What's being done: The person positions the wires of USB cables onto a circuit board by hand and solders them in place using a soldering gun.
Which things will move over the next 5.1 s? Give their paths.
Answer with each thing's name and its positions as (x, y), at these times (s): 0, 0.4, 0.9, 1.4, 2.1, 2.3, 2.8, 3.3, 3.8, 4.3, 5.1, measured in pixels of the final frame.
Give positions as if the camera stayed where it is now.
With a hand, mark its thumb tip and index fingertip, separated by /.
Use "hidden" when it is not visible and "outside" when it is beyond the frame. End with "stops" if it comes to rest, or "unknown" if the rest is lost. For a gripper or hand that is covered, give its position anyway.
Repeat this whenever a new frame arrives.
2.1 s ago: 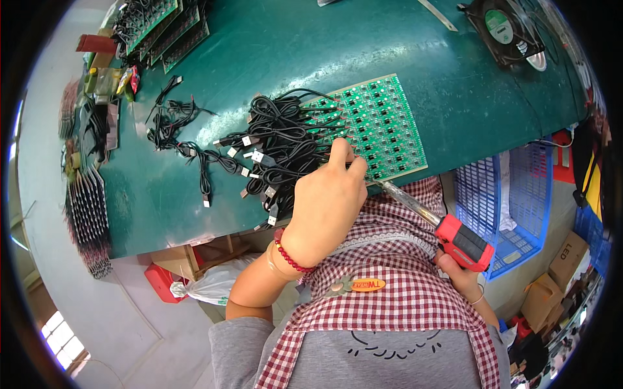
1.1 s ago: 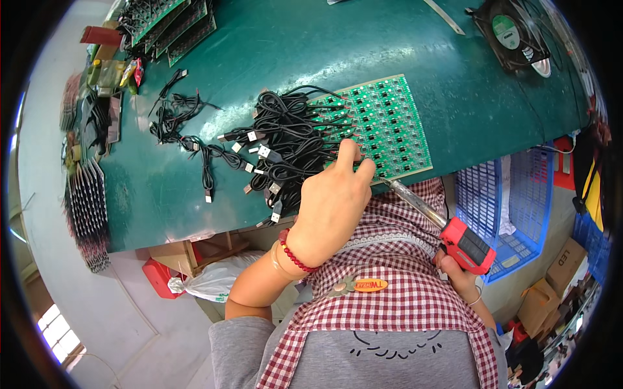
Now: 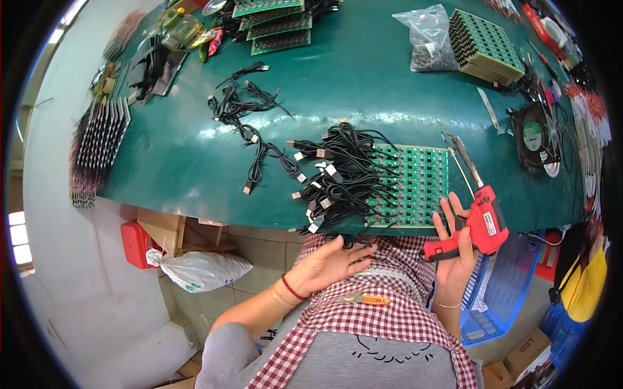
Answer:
red soldering gun: (484, 218) (484, 215) (481, 212) (477, 216) (467, 214) (483, 218) (461, 217) (453, 211) (465, 210) (473, 208) (466, 211)
bundled black USB cable: (286, 163) (286, 163) (286, 163) (290, 167) (339, 206) (362, 224) (378, 282) hidden hidden hidden hidden
bundled black USB cable: (349, 240) (349, 236) (333, 210) hidden hidden hidden hidden hidden hidden hidden hidden
left hand: (351, 245)/(365, 240) (315, 242)/(324, 239) (287, 197)/(282, 187) (284, 135)/(274, 138) (317, 71)/(323, 74) (415, 154)/(413, 170) (412, 233)/(411, 244) (418, 232)/(415, 234) (417, 230)/(414, 225) (419, 231)/(414, 227) (417, 232)/(410, 229)
right hand: (468, 227)/(474, 200) (466, 223)/(466, 203) (467, 221)/(465, 200) (459, 225)/(461, 205) (450, 225)/(455, 203) (455, 229)/(461, 206) (429, 233)/(442, 219) (427, 235)/(436, 220) (435, 229)/(439, 221) (438, 229)/(442, 224) (435, 233)/(439, 228)

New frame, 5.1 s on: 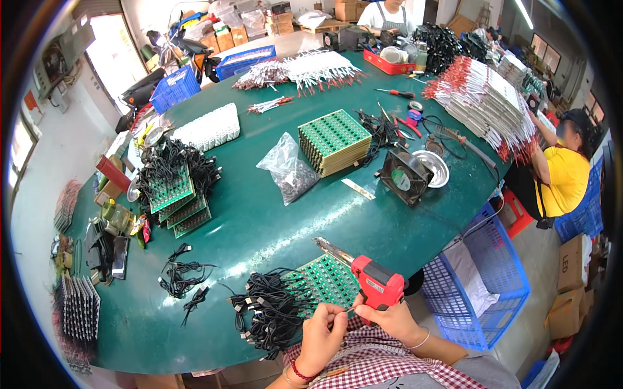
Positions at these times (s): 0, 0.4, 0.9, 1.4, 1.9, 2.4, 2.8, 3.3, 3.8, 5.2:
red soldering gun: (373, 279) (372, 281) (374, 281) (376, 282) (377, 282) (375, 276) (370, 272) (374, 266) (378, 273) (361, 268)
left hand: (346, 315)/(341, 316) (347, 317)/(343, 316) (348, 317)/(342, 318) (350, 317)/(343, 318) (353, 320)/(347, 319) (356, 319)/(351, 316) (353, 317)/(349, 313) (350, 308)/(344, 306) (352, 310)/(346, 308) (342, 300)/(337, 302)
right hand: (357, 309)/(360, 303) (357, 310)/(359, 304) (358, 315)/(358, 300) (359, 313)/(360, 305) (360, 313)/(361, 298) (363, 308)/(362, 300) (361, 305)/(358, 297) (360, 299)/(360, 294) (362, 302)/(362, 296) (350, 298)/(352, 278)

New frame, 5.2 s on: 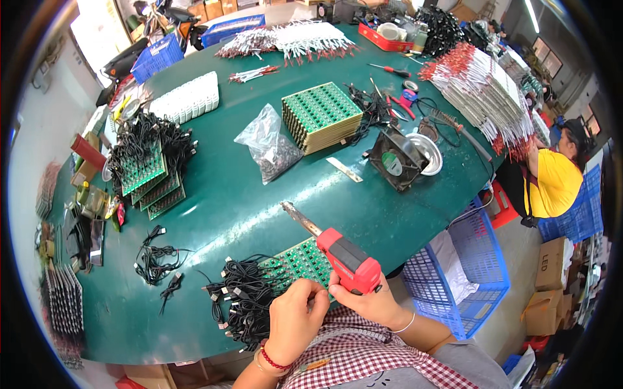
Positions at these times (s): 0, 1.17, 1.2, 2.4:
red soldering gun: (345, 259) (356, 253) (355, 254) (387, 265)
left hand: (323, 293)/(318, 294) (321, 293)/(319, 291) (321, 294)/(319, 292) (293, 245)/(290, 243)
right hand: (331, 291)/(334, 269) (337, 291)/(339, 283) (337, 291)/(338, 283) (374, 286)/(377, 284)

